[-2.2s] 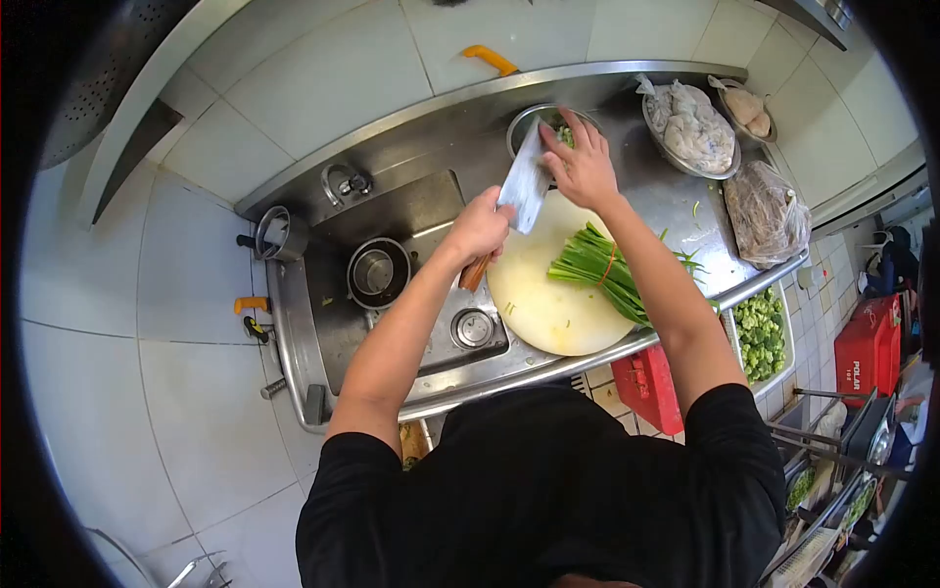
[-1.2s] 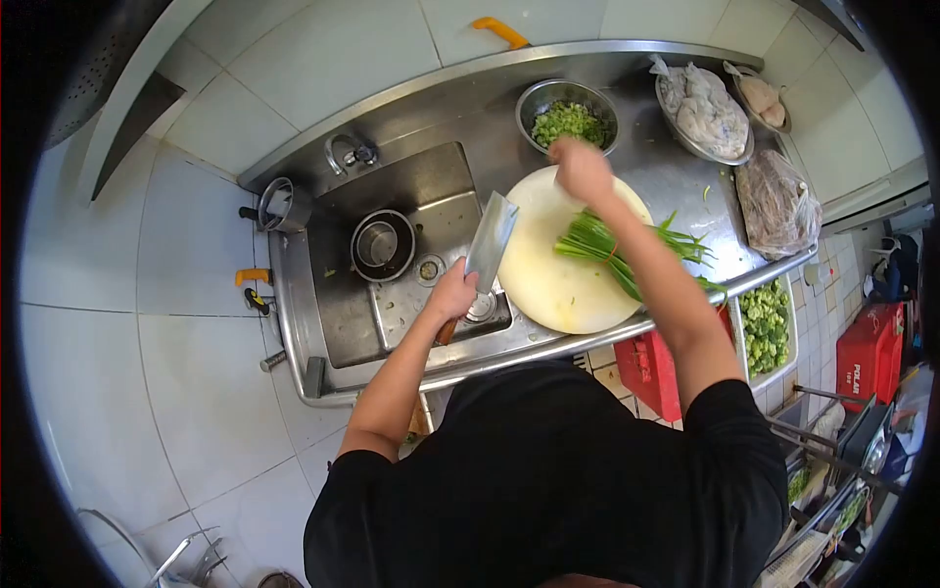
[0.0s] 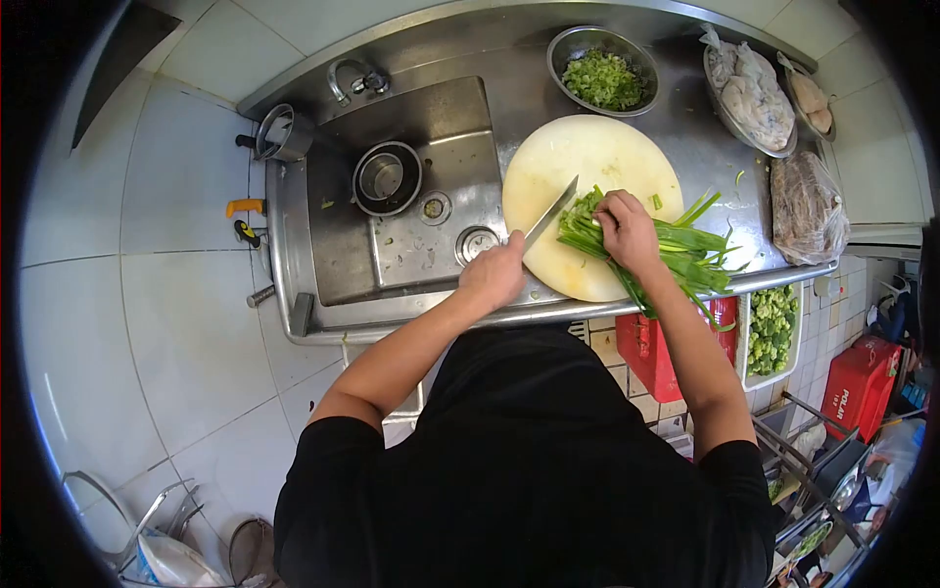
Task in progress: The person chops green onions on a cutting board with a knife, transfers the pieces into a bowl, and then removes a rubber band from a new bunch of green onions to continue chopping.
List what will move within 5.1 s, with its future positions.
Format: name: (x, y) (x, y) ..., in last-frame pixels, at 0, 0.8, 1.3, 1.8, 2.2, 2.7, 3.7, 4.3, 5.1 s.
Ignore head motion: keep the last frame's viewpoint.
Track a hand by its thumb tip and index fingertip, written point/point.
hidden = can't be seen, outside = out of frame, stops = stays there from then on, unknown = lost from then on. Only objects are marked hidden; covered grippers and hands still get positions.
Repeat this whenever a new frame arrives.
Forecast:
cleaver with wooden handle: (543, 220) (548, 225) (555, 213) (551, 212) (529, 211) (527, 225) (547, 230) (548, 238) (532, 256)
bunch of green onions: (649, 247) (645, 265) (641, 258) (641, 258) (661, 237) (656, 220) stops
small green onion piece: (656, 201) (656, 201) (660, 193) (658, 187) (615, 208) (557, 236) hidden hidden (551, 237)
left hand: (515, 262)/(513, 245) (515, 272)/(512, 258) (522, 259)/(521, 244) (525, 248)/(515, 239) (505, 245)/(497, 233) (500, 261)/(491, 250) (512, 277)/(505, 263) (519, 285)/(509, 276) (489, 291)/(517, 263)
right hand: (601, 216)/(601, 206) (600, 223)/(616, 200) (651, 192)/(658, 186) (656, 191)/(659, 189) (617, 216)/(622, 215) (560, 240)/(560, 236) (551, 250)/(545, 246) (554, 249)/(551, 245) (588, 253)/(598, 239)

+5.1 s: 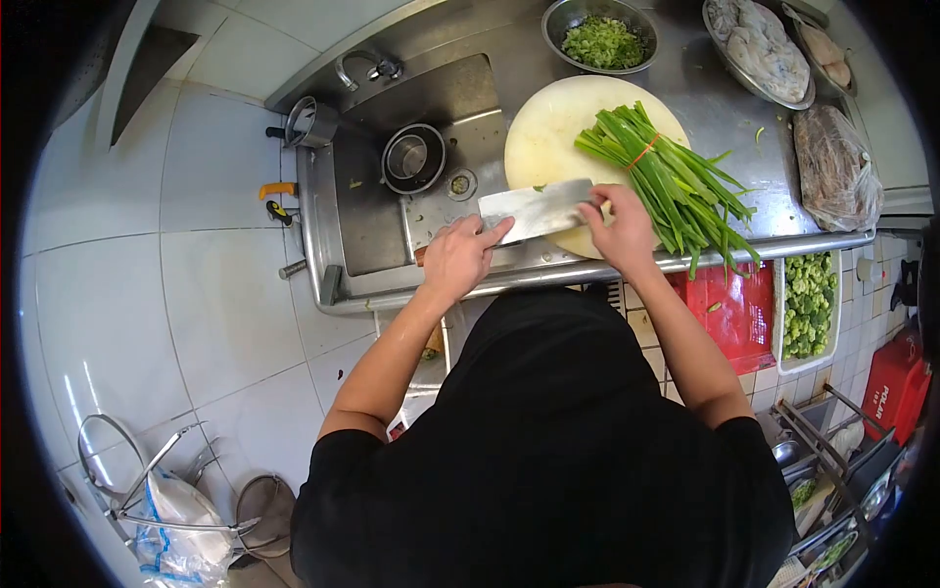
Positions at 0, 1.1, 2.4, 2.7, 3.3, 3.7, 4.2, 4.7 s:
cleaver with wooden handle: (529, 212) (535, 199) (543, 182) (548, 168) (548, 179) (557, 177) (561, 175) (563, 166)
bunch of green onions: (658, 173) (658, 173) (656, 202) stops
left hand: (488, 248)/(513, 219) (526, 226)/(531, 231) (515, 232)/(512, 212) (517, 225)/(517, 207) (517, 225)/(516, 207) (527, 226)/(523, 208) (542, 220)/(530, 205) (545, 214)/(534, 202)
right hand: (583, 206)/(595, 192) (542, 164)/(567, 139) (598, 174)/(597, 154) (590, 180)/(589, 170) (585, 186)/(585, 172) stops

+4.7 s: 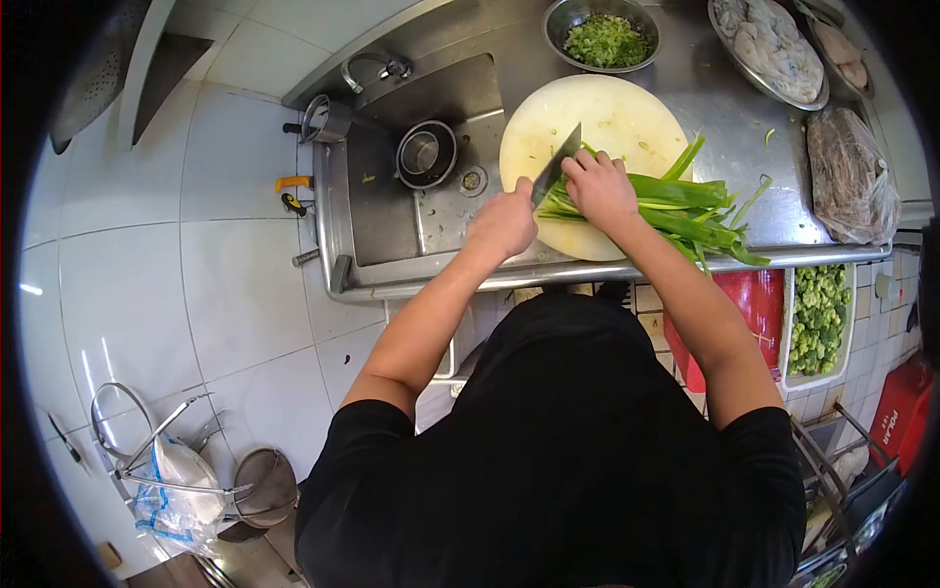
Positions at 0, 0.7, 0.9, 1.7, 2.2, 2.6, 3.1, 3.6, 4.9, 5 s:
cleaver with wooden handle: (554, 166) (561, 160) (562, 159) (552, 188) (572, 172) (576, 172) (582, 172) (582, 171) (581, 174) (594, 163)
left hand: (535, 213)/(525, 201) (538, 207)/(528, 196) (536, 212)/(526, 200) (530, 239)/(525, 218) (545, 228)/(544, 212) (547, 226)/(547, 208) (549, 224)/(551, 206) (551, 222)/(548, 206) (558, 218)/(549, 206) (561, 217)/(556, 203)
right hand: (574, 184)/(571, 168) (577, 186)/(575, 171) (576, 187)/(576, 172) (591, 190)/(590, 179) (590, 193)/(590, 182) (589, 191)/(589, 182) (589, 194)/(589, 184) stops

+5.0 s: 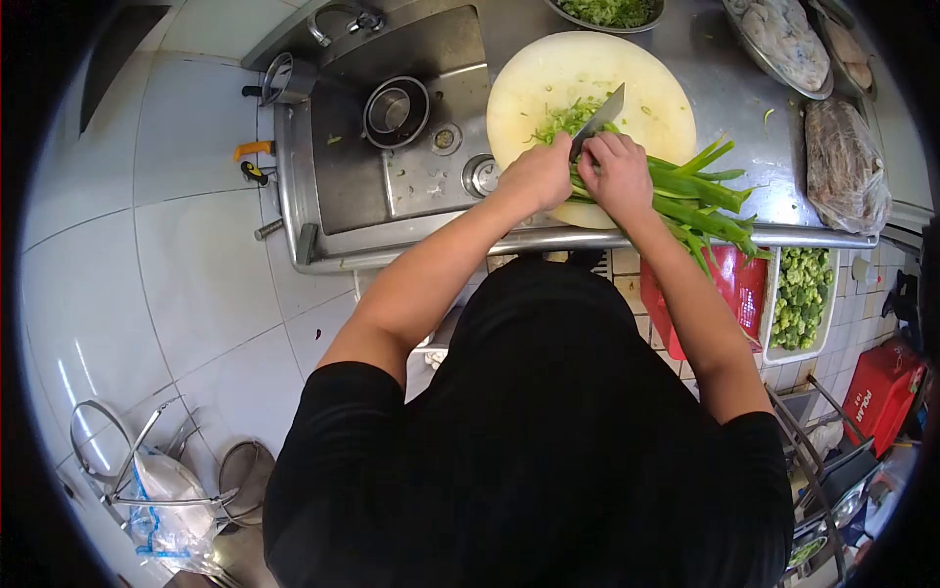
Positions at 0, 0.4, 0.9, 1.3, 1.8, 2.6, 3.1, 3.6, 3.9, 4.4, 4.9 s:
cleaver with wooden handle: (593, 125) (567, 161) (583, 140) (588, 136) (586, 141) (586, 150) (570, 173) (596, 141) (586, 150) (572, 156) (599, 129)
left hand: (555, 181)/(549, 165) (540, 202)/(536, 183) (555, 186)/(546, 169) (555, 192)/(546, 173) (554, 193)/(546, 174) (559, 199)/(549, 185) (550, 214)/(542, 198) (565, 197)/(555, 182) (563, 206)/(551, 190) (549, 197)/(538, 182) (563, 176)/(552, 160)

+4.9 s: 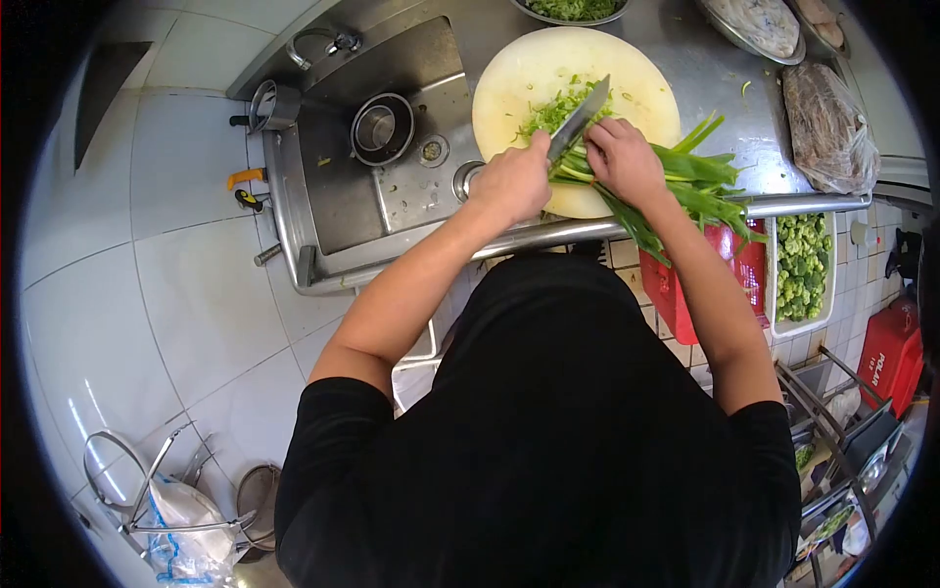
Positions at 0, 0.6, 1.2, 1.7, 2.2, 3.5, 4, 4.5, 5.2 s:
cleaver with wooden handle: (577, 121) (574, 148) (591, 123) (585, 139) (590, 123) (586, 140) (588, 138) (587, 142) (582, 158)
bunch of green onions: (658, 182) (663, 180) (667, 182) (670, 181) (670, 183) (671, 184) (673, 185) (678, 182) (682, 183)
left hand: (548, 170)/(536, 157) (537, 200)/(536, 182) (560, 169)/(548, 155) (547, 197)/(543, 181) (561, 173)/(551, 158) (563, 191)/(551, 177) (565, 185)/(551, 171) (566, 195)/(552, 183) (569, 194)/(556, 180)

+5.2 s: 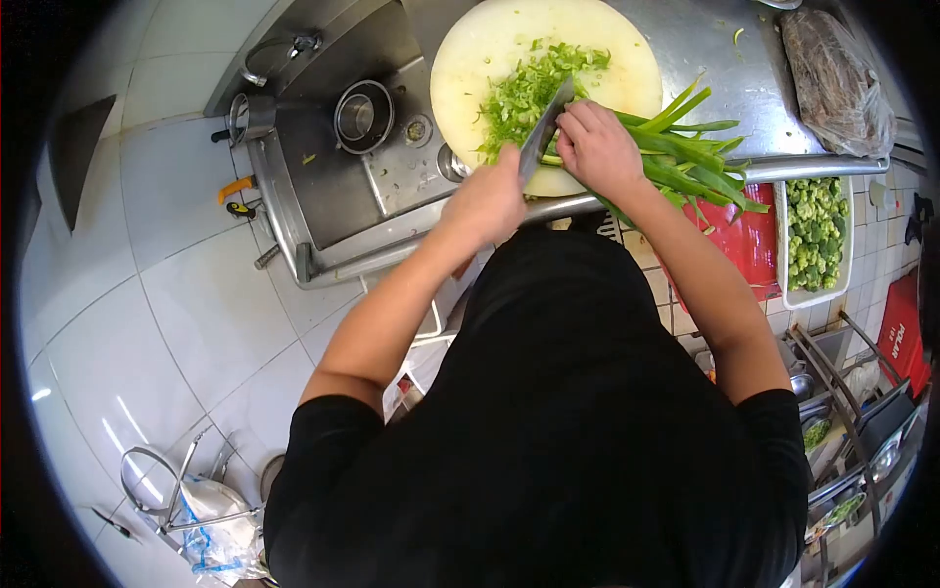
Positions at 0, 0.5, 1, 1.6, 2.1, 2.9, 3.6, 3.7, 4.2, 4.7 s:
cleaver with wooden handle: (543, 132) (562, 97) (536, 139) (540, 150) (542, 92) (493, 93) (409, 73) (415, 81) (416, 150) (456, 176)
bunch of green onions: (658, 151) (654, 151) (658, 154) (663, 153) (670, 131) (592, 130) stops
pile of chopped green onions: (530, 93) (530, 93) (530, 93) (530, 93) (518, 74) (473, 96) stops
left hand: (532, 173)/(518, 160) (544, 153)/(528, 137) (521, 188)/(506, 175) (526, 198)/(510, 184) (519, 134)/(506, 121) (419, 126)/(410, 99) (374, 111)/(362, 105) (386, 117)/(380, 124) (390, 167)/(389, 178) (432, 178)/(424, 192)
right hand: (568, 135)/(567, 125) (573, 137)/(571, 123) (572, 140)/(572, 123) (572, 142)/(573, 120) (602, 125)/(602, 72) (401, 78)/(445, 20) (533, 132)/(547, 117) (535, 185)/(546, 170) (536, 192)/(556, 184) (530, 201)/(532, 193)

